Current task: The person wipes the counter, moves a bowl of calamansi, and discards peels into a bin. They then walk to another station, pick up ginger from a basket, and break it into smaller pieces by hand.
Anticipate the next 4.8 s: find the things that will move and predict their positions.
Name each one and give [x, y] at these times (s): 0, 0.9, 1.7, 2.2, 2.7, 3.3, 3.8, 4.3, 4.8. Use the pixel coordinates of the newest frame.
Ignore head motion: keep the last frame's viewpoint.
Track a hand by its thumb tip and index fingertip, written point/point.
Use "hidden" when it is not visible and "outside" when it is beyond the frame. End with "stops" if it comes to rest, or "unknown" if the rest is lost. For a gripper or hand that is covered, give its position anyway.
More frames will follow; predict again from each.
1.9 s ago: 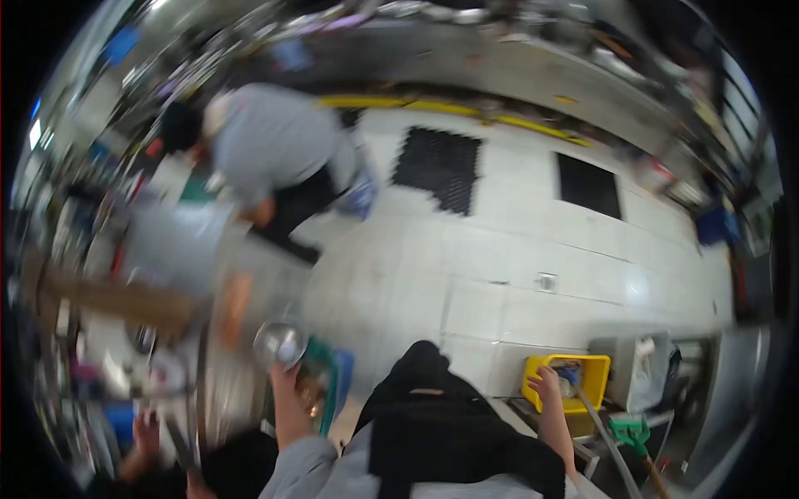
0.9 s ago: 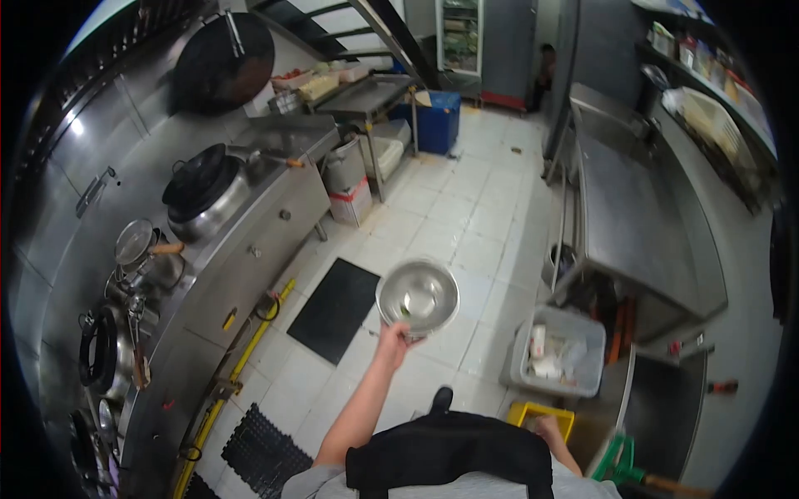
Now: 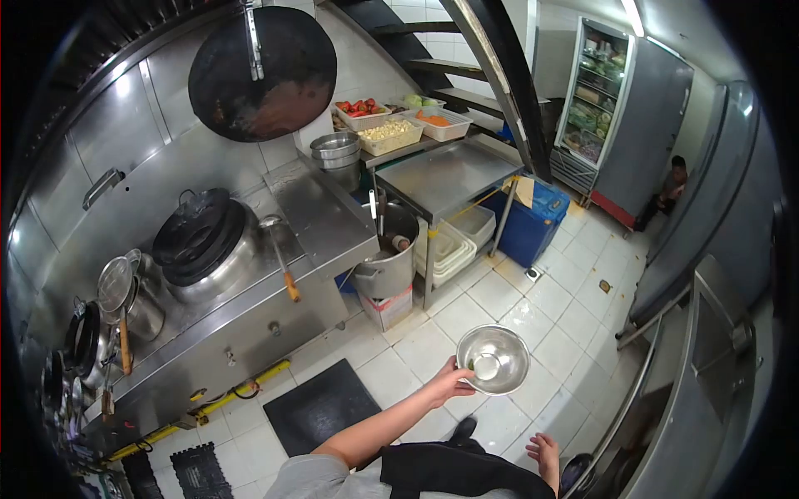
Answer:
small steel bowl: [492, 359] [411, 203] [428, 187] stops
white basket of red peppers: [362, 112] [362, 112] [359, 110] [386, 91] [388, 102] [387, 100] [386, 94] stops
left hand: [473, 371]/[465, 357] [411, 205]/[402, 209] [416, 180]/[399, 177] [378, 81]/[377, 84] [398, 102]/[398, 105] [386, 123]/[376, 120] [386, 125]/[375, 121] unknown
right hand: [537, 434]/[536, 431] [457, 151]/[460, 159] [380, 112]/[377, 111] [399, 93]/[395, 92] [405, 98]/[403, 96] [402, 96]/[406, 89] [367, 113]/[362, 113] stops

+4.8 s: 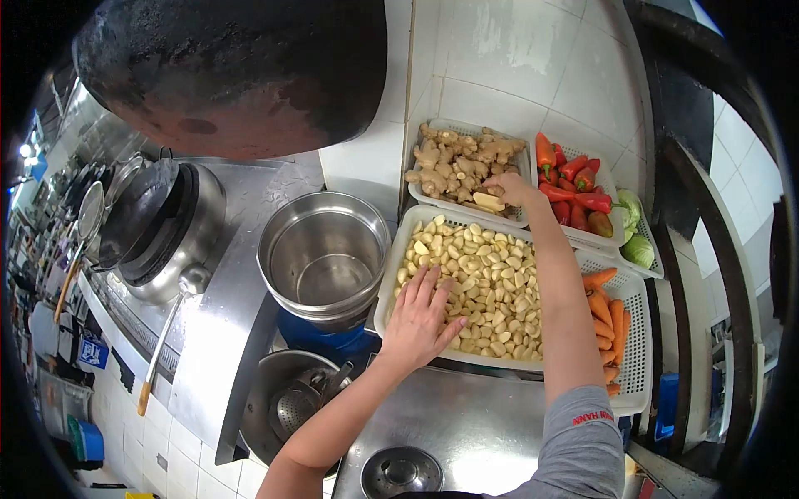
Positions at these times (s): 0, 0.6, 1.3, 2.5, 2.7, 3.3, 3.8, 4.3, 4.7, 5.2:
large branching ginger cluster: hidden [487, 157] [515, 169] hidden hidden [490, 151] [495, 154] [540, 127] [468, 148] [471, 163]
right hand: [500, 194]/[484, 181] [502, 181]/[498, 166] [547, 169]/[542, 158] [449, 164]/[462, 157] [408, 177]/[419, 147] [511, 138]/[519, 132] [515, 148]/[516, 137] [550, 129]/[558, 126] [479, 143]/[496, 137] [489, 199]/[500, 190]

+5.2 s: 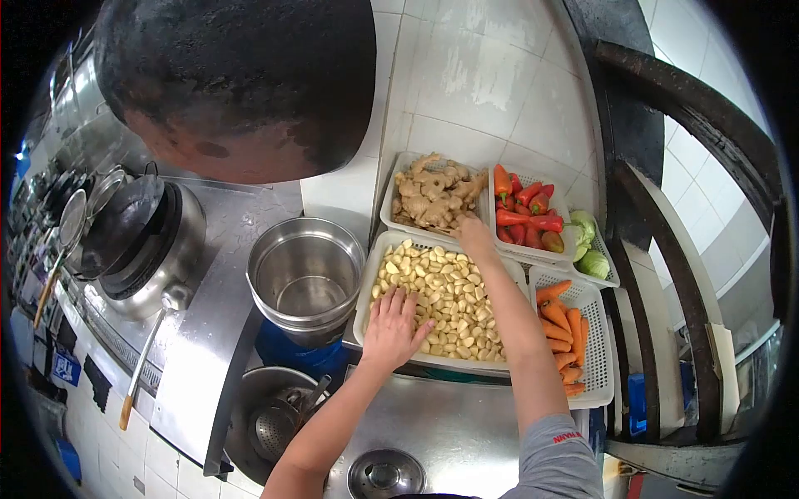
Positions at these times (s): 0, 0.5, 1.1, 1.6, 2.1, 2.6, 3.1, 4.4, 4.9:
knobby ginger root: [459, 225] [493, 230] [444, 449] [454, 473] [444, 470] [450, 481] [438, 479] [455, 448] [429, 484]
left hand: [429, 318]/[412, 290] [430, 320]/[412, 289] [419, 426]/[434, 415] [436, 453]/[445, 440] [399, 452]/[435, 435] [442, 454]/[446, 445] [450, 457]/[438, 454] [414, 437]/[423, 424] outside/[407, 475]
right hand: [451, 224]/[460, 216] [537, 213]/[528, 209] [494, 444]/[477, 439] [515, 465]/[482, 461] [500, 463]/[480, 465] [487, 441]/[469, 443] [487, 430]/[459, 446] [469, 452]/[462, 451] [426, 486]/[449, 463]

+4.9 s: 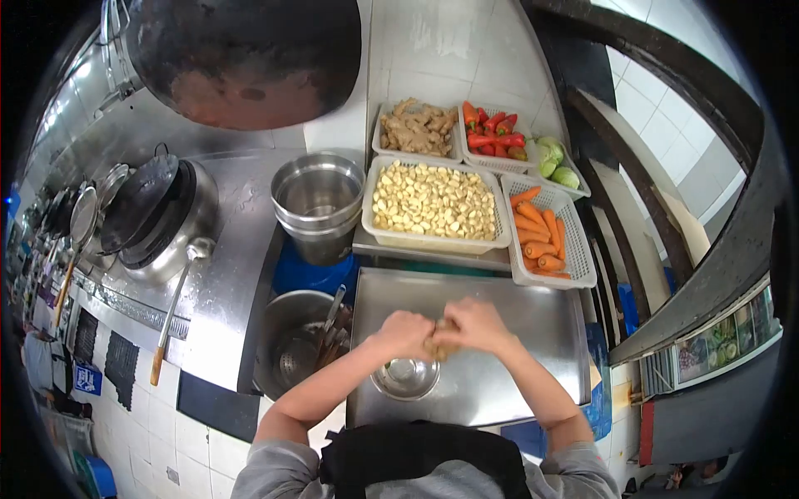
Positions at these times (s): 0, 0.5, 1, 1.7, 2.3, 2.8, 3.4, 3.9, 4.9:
knobby ginger root: [439, 339] [430, 367] [359, 275] [386, 277] [346, 359] [322, 356] [323, 339] [327, 333] [387, 305]
small ginger knob: hidden [459, 337] [457, 131] hidden hidden hidden hidden hidden hidden
slender ginger piece: hidden hidden hidden hidden hidden [441, 117] [446, 99] [441, 112] hidden
long thick ginger root: hidden hidden hidden hidden hidden hidden hidden [408, 131] [447, 121]
left hand: [437, 359]/[420, 337] [418, 386]/[413, 352] [370, 281]/[354, 258] [394, 285]/[378, 271] [352, 349]/[354, 345] [312, 336]/[324, 340] [317, 320]/[323, 322] [321, 313]/[328, 315] [389, 312]/[373, 296]
right hand: [436, 334]/[453, 316] [455, 306]/[455, 334] [448, 119]/[456, 126] [382, 268]/[385, 273] [424, 218]/[424, 221] [414, 137]/[427, 120] [442, 93]/[442, 97] [415, 121]/[420, 113] [481, 103]/[474, 107]

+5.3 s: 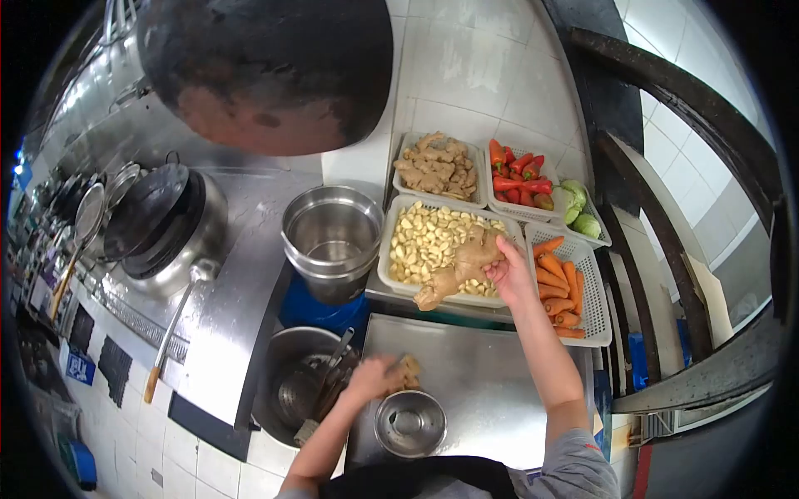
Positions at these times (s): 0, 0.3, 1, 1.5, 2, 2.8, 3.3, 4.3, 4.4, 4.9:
long thick ginger root: [459, 266] [423, 313] [417, 337] [423, 344] [386, 359] [393, 316] [424, 151] hidden hidden hidden
large branching ginger cluster: hidden hidden hidden hidden [436, 163] [444, 155] [469, 163] [433, 246] [430, 264] [417, 332]
left hand: [398, 373]/[390, 359] [404, 342]/[404, 329] [413, 367]/[400, 354] [422, 372]/[411, 361] [383, 378]/[374, 371] [392, 335]/[387, 326] [432, 164]/[423, 163] [406, 245]/[420, 242] [402, 259]/[420, 255] [354, 322]/[407, 310]
right hand: [502, 234]/[491, 238] [455, 283]/[443, 283] [454, 297]/[437, 295] [452, 319]/[444, 306] [457, 203]/[461, 198] [470, 153]/[471, 151] [501, 166]/[501, 163] [491, 245]/[463, 244] [490, 254]/[463, 250] [455, 322]/[451, 310]

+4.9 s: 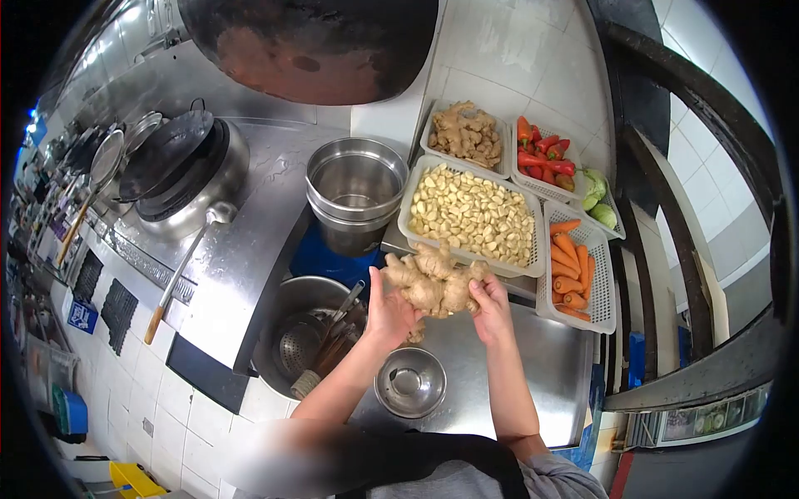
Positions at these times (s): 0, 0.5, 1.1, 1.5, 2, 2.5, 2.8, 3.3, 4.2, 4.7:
large branching ginger cluster: [433, 281] [424, 297] [425, 311] [429, 316] [438, 301] [494, 254] [483, 125] [464, 129] stops
ginger chunk: hidden hidden hidden [455, 326] [466, 343] [466, 339] [467, 339] [459, 317] [412, 304] [415, 298]
left hand: [372, 263]/[424, 259] [365, 277]/[413, 273] [417, 297]/[409, 289] [428, 296]/[435, 298] [436, 301]/[440, 293] [489, 261]/[497, 249] [512, 126]/[492, 121] [463, 298]/[453, 299] [396, 282]/[405, 286] [404, 273]/[417, 288]
right hand: [471, 277]/[468, 265] [473, 283]/[460, 278] [453, 283]/[456, 299] [458, 287]/[460, 300] [471, 310]/[475, 319] [472, 322]/[474, 323] [475, 320]/[478, 321] [471, 301]/[463, 303] [410, 321]/[424, 321] [430, 305]/[430, 306]

